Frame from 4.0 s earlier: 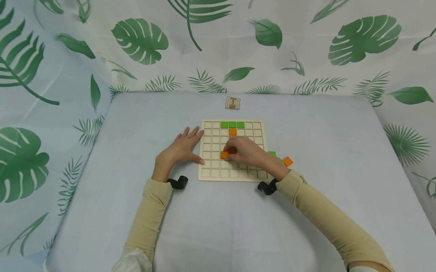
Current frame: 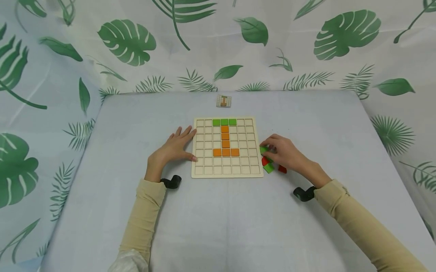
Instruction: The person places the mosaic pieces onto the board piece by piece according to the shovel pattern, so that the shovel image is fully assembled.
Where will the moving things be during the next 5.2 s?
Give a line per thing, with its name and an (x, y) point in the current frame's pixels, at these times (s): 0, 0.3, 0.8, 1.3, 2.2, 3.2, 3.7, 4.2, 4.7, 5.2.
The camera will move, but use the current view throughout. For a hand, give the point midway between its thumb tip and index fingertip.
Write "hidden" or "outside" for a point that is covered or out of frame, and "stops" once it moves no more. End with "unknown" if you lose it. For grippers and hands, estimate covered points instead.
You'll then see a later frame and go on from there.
orange square tile: hidden hidden hidden hidden (280, 156) (279, 153) (276, 154) (269, 154) (257, 153) (248, 153)
right hand: (269, 151) (269, 152) (269, 152) (272, 151) (284, 156) (285, 154) (281, 153) (275, 153) (264, 154) (256, 154)

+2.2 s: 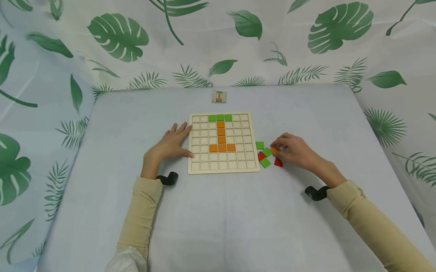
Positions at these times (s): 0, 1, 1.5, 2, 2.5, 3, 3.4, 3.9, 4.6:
orange square tile: (275, 151) (275, 148) (272, 149) (264, 149) (252, 148) (244, 148) (237, 149) (233, 151) (225, 154)
right hand: (280, 150) (281, 148) (277, 147) (271, 147) (259, 149) (252, 149) (245, 149) (240, 150) (232, 155)

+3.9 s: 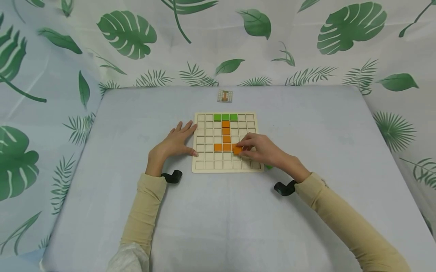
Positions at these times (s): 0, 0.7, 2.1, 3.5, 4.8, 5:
orange square tile: (238, 151) (230, 154) stops
right hand: (245, 151) (237, 155) (235, 157) (254, 151) (277, 152) (276, 148)

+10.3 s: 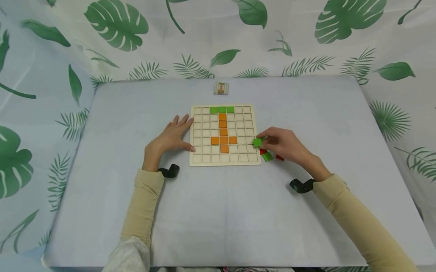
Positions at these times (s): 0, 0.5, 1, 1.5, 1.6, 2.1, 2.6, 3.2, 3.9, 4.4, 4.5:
green square tile: (257, 143) (247, 146) (237, 148) stops
right hand: (266, 143) (255, 145) (245, 148) (241, 149) (241, 149) (241, 150) (242, 149) (251, 147) (267, 140) stops

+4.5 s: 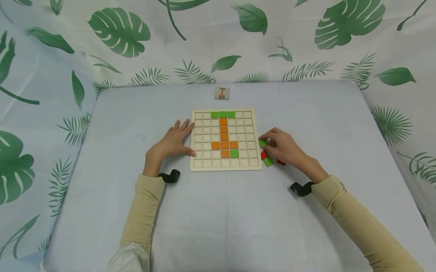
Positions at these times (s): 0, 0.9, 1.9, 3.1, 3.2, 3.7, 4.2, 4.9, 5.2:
green square tile: (263, 143) (260, 143) (243, 147) (224, 152) (223, 153) (217, 154) stops
right hand: (269, 143) (268, 140) (251, 148) (231, 153) (230, 153) (225, 155) (223, 156) (224, 155) (227, 154)

